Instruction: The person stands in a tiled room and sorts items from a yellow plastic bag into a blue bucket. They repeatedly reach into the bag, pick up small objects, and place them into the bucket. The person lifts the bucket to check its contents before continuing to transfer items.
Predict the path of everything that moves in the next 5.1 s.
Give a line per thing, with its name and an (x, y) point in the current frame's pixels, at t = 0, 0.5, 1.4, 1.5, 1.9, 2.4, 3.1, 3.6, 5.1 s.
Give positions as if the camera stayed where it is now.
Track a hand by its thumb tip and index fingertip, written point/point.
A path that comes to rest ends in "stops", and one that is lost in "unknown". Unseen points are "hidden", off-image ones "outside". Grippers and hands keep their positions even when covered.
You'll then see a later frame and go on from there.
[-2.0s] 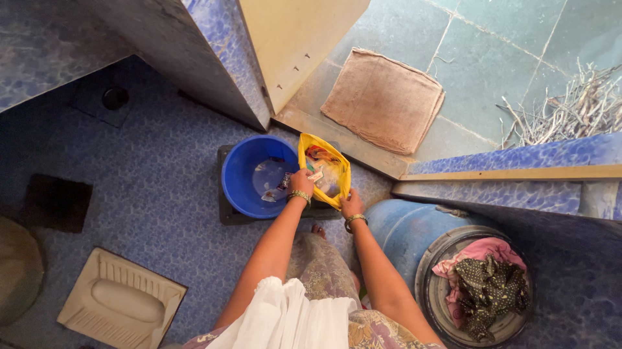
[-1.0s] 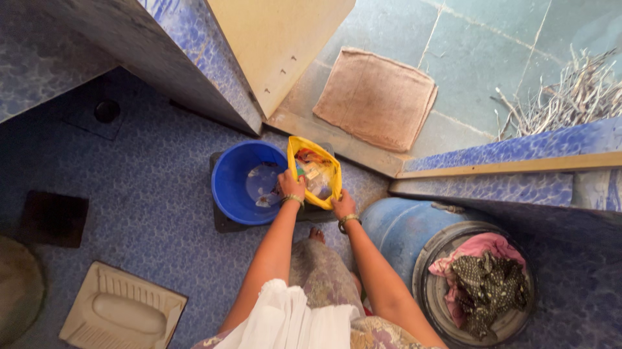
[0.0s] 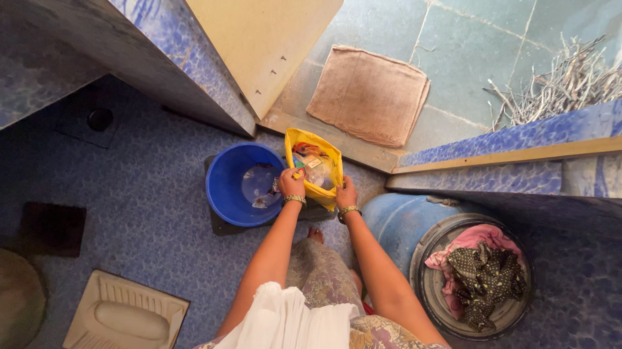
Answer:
yellow plastic bag: (315, 167) (316, 161) (251, 180) (241, 186) (206, 196) (179, 209) (179, 207) (165, 214) (178, 222)
left hand: (301, 173)/(297, 167) (294, 171)/(281, 159) (231, 189)/(225, 184) (220, 192)/(212, 190) (167, 208)/(177, 202) (158, 215)/(157, 222) (168, 223)/(170, 213) (116, 239)/(133, 217) (129, 245)/(141, 229)
right hand: (337, 183)/(340, 174) (346, 175)/(346, 166) (292, 167)/(293, 159) (281, 169)/(282, 161) (245, 177)/(245, 170) (209, 192)/(208, 185) (199, 195)/(196, 189) (195, 193)/(196, 185) (254, 183)/(253, 181)

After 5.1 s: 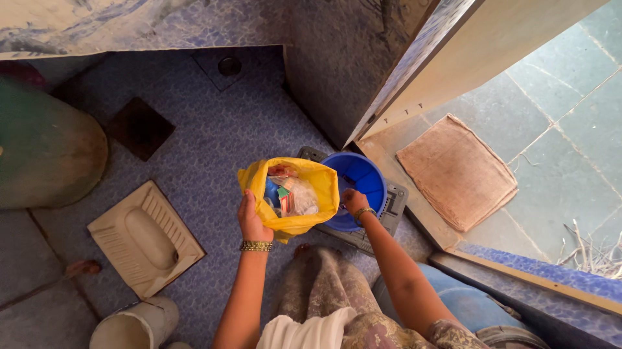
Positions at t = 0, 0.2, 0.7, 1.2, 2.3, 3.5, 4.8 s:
left hand: (246, 193)/(255, 184) (253, 188)/(261, 184) (249, 187)/(257, 183) (252, 193)/(261, 190) (253, 208)/(263, 202) (255, 201)/(263, 195) (241, 184)/(252, 177)
right hand: (341, 194)/(340, 193) (341, 196)/(340, 194) (346, 194)/(342, 191) (331, 204)/(331, 198) (311, 227)/(310, 220) (311, 216)/(312, 210) (363, 169)/(362, 168)

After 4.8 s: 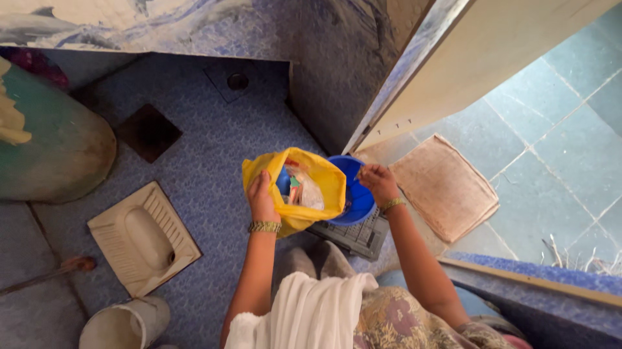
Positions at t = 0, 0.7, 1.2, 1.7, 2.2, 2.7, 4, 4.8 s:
yellow plastic bag: (295, 189) (300, 187) (302, 189) (305, 189) stops
small scrap of wrapper: (358, 175) (341, 174) (316, 161) hidden hidden hidden hidden hidden
left hand: (263, 171)/(271, 167) (267, 166)/(277, 163) (277, 164)/(287, 161) (277, 166)/(286, 161) (280, 166)/(290, 163) (283, 167)/(293, 163) (276, 170)/(285, 167) (272, 176)/(280, 174)
right hand: (366, 171)/(365, 169) (345, 171)/(343, 168) (316, 162)/(314, 153) (321, 168)/(315, 154) (318, 172)/(311, 159) (312, 179)/(305, 169) (362, 162)/(360, 157) (342, 179)/(341, 177)

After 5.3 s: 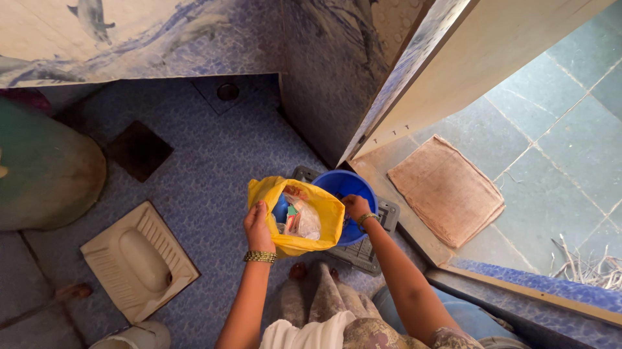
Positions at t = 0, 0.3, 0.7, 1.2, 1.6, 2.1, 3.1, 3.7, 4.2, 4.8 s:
small dark printed wrapper: hidden hidden hidden hidden hidden hidden hidden hidden (336, 211) (348, 209)
left hand: (260, 202)/(270, 201) (259, 200)/(267, 199) (262, 205)/(269, 210) (271, 212)/(279, 214) (267, 215)/(275, 219) (264, 220)/(272, 224) (254, 221)/(263, 222) (259, 214)/(268, 213) (249, 213)/(259, 215) (252, 201)/(262, 201)
right hand: (342, 201)/(341, 198) (344, 200)/(343, 197) (341, 206)/(339, 205) (336, 212)/(335, 212) (337, 213)/(338, 209) (331, 221)/(343, 216) (338, 218)/(346, 214) (335, 209)/(339, 207) (338, 208)/(341, 204) (344, 209)/(346, 206)

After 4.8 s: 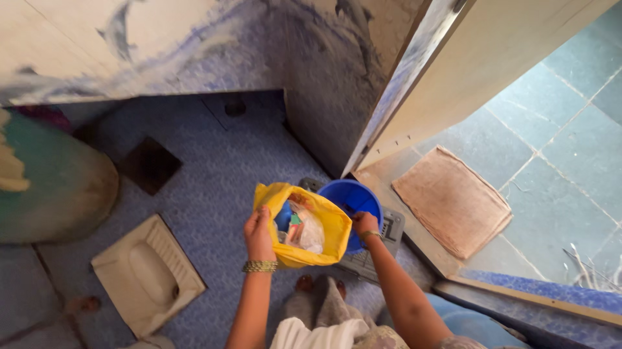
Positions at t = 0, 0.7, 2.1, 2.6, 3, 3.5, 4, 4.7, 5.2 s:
small dark printed wrapper: (354, 218) (354, 211) (326, 208) hidden hidden hidden hidden hidden hidden
left hand: (263, 208)/(272, 208) (267, 202)/(276, 204) (271, 198)/(280, 195) (272, 198)/(281, 194) (271, 198)/(282, 195) (269, 200)/(280, 196) (274, 200)/(284, 199) (267, 204)/(276, 203) (254, 225)/(248, 222)
right hand: (349, 218)/(351, 216) (356, 211)/(360, 211) (335, 211)/(337, 208) (332, 213)/(333, 211) (331, 215)/(329, 211) (334, 218)/(326, 214) (330, 219)/(326, 216) (341, 199)/(339, 186) (313, 187)/(308, 182)

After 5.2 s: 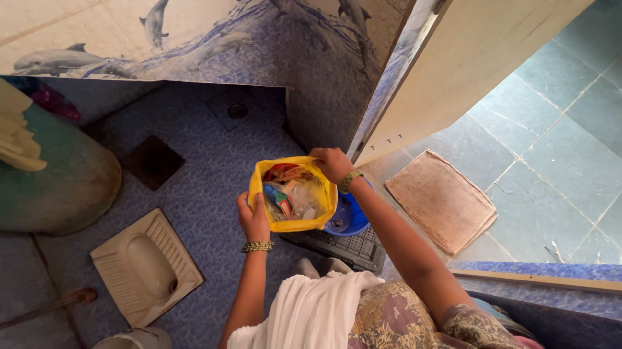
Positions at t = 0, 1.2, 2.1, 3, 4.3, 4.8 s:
yellow plastic bag: (294, 194) (317, 199) (311, 195) (318, 192) (313, 202) (315, 201)
left hand: (259, 195)/(253, 193) (317, 164)/(316, 159) (301, 164)/(303, 163) (297, 163)/(302, 164) (308, 172)/(309, 172) (312, 174)/(314, 172)
right hand: (315, 161)/(311, 157) (336, 168)/(332, 164) (316, 190)/(310, 182) (331, 175)/(330, 172) (316, 194)/(309, 187) (313, 204)/(310, 189)

